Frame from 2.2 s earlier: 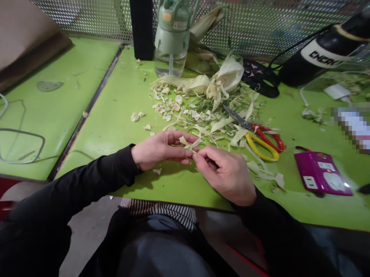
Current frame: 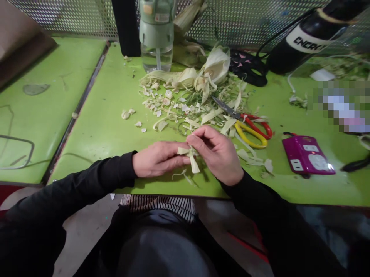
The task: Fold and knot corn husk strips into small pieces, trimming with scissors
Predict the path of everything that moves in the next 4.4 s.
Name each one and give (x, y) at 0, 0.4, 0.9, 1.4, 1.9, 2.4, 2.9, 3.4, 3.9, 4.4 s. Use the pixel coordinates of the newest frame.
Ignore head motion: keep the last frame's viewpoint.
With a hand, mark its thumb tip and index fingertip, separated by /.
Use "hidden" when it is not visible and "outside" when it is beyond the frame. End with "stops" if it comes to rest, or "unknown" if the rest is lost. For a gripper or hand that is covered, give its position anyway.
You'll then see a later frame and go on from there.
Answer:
small knotted corn husk piece: (191, 153) (184, 148) (188, 151) (183, 150) (181, 136) (183, 142) (183, 143) (189, 149) (185, 143) (193, 166)
left hand: (192, 162)/(183, 166) (187, 157)/(184, 156) (194, 156)/(190, 162) (191, 161)/(185, 164) (180, 140)/(186, 141) (187, 144)/(183, 139) (190, 148)/(180, 154) (193, 154)/(184, 162) (184, 145)/(183, 151) (192, 161)/(186, 175)
right hand: (188, 137)/(192, 147) (190, 142)/(198, 153) (187, 146)/(200, 157) (185, 147)/(199, 161) (198, 129)/(196, 146) (183, 146)/(197, 143) (190, 150)/(191, 158) (189, 162)/(193, 174) (186, 149)/(192, 152) (197, 168)/(208, 180)

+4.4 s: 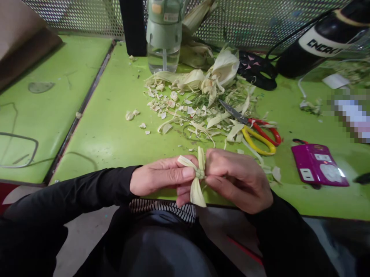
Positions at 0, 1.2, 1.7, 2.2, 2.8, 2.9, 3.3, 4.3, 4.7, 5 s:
small knotted corn husk piece: (199, 174) (194, 151) (190, 148) (191, 155) (193, 159) (190, 147) (192, 122) (198, 114) (197, 121) (202, 119)
left hand: (199, 170)/(192, 183) (192, 159)/(193, 151) (189, 152)/(190, 152) (188, 160)/(190, 161) (195, 162)/(189, 171) (192, 150)/(184, 157) (185, 122)/(179, 118) (195, 126)/(187, 117) (206, 137)/(188, 117) (204, 128)/(186, 116)
right hand: (203, 176)/(214, 189) (199, 143)/(206, 145) (194, 145)/(196, 147) (194, 155)/(201, 168) (199, 160)/(199, 166) (199, 146)/(190, 134) (196, 126)/(196, 113) (196, 116)/(195, 104) (200, 120)/(199, 116) (205, 118)/(206, 113)

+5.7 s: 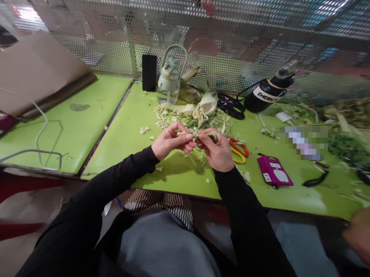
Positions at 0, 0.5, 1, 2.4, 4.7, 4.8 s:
small knotted corn husk piece: (195, 136) (184, 131) (193, 127) (188, 132) (180, 151) hidden
left hand: (194, 136)/(185, 134) (185, 130)/(179, 129) (192, 133)/(190, 127) (188, 135)/(184, 139) (179, 153)/(178, 149) (179, 149)/(178, 143)
right hand: (200, 135)/(197, 137) (191, 134)/(191, 128) (192, 130)/(197, 127) (189, 130)/(191, 132) (211, 111)/(212, 109) (207, 112)/(207, 110)

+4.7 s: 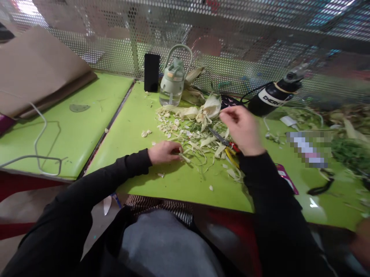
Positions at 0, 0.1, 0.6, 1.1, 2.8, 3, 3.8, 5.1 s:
corn husk bundle with stem: (210, 108) (210, 108) (207, 103) (216, 106) (223, 118) (215, 116) (213, 111) (226, 104)
broad corn husk leaf: (186, 112) (186, 112) (183, 109) (187, 96) (245, 98) (230, 90) (185, 97) (184, 91)
left hand: (181, 158)/(180, 154) (181, 154)/(180, 147) (177, 118)/(174, 122) (194, 112)/(193, 112) (207, 127)/(204, 121) (208, 129)/(204, 119) (189, 117)/(196, 115) (199, 121)/(198, 124)
right hand: (216, 116)/(217, 113) (211, 116)/(210, 114) (198, 101)/(196, 108) (210, 108)/(205, 108) (208, 111)/(203, 109) (208, 111)/(204, 111) (220, 108)/(215, 112) (222, 105)/(217, 114)

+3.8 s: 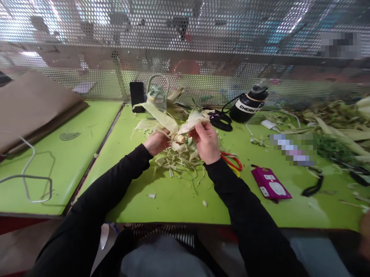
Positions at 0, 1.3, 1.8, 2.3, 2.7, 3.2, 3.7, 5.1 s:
corn husk bundle with stem: (190, 127) (196, 122) stops
broad corn husk leaf: (162, 118) (159, 113) (185, 124) (172, 138) (163, 138) (164, 98) (169, 112) (197, 124)
left hand: (172, 133)/(178, 131) (181, 136)/(180, 139) (187, 145)/(185, 144) (165, 155)/(169, 145) (150, 154)/(156, 145) (154, 122)/(159, 122) (167, 135)/(166, 131) (177, 127)/(174, 128)
right hand: (195, 124)/(193, 127) (198, 119)/(197, 127) (196, 124)/(195, 126) (165, 152)/(161, 151) (158, 160)/(147, 155) (172, 150)/(168, 143) (186, 136)/(184, 136) (202, 116)/(198, 126)

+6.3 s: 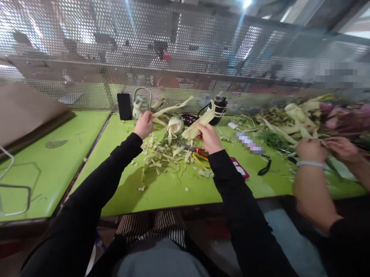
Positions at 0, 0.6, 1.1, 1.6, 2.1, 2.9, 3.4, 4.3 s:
broad corn husk leaf: (199, 125) (174, 121) (167, 129) (167, 136) (160, 144) (171, 138) (167, 132) (168, 124)
long narrow corn husk strip: (169, 109) (151, 121) stops
thin corn husk offcut: hidden hidden hidden hidden (190, 142) (186, 131) stops
left hand: (155, 120)/(158, 118) (172, 132)/(169, 136) (171, 140)/(168, 140) (172, 144)/(171, 144) (163, 135)/(163, 139) (166, 134)/(164, 136) (170, 136)/(165, 138) (157, 124)/(158, 130)
right hand: (193, 120)/(194, 123) (174, 134)/(177, 136) (169, 141)/(172, 144) (169, 143)/(174, 148) (193, 134)/(194, 138) (175, 136)/(179, 140) (172, 138)/(167, 148) (171, 138)/(169, 144)

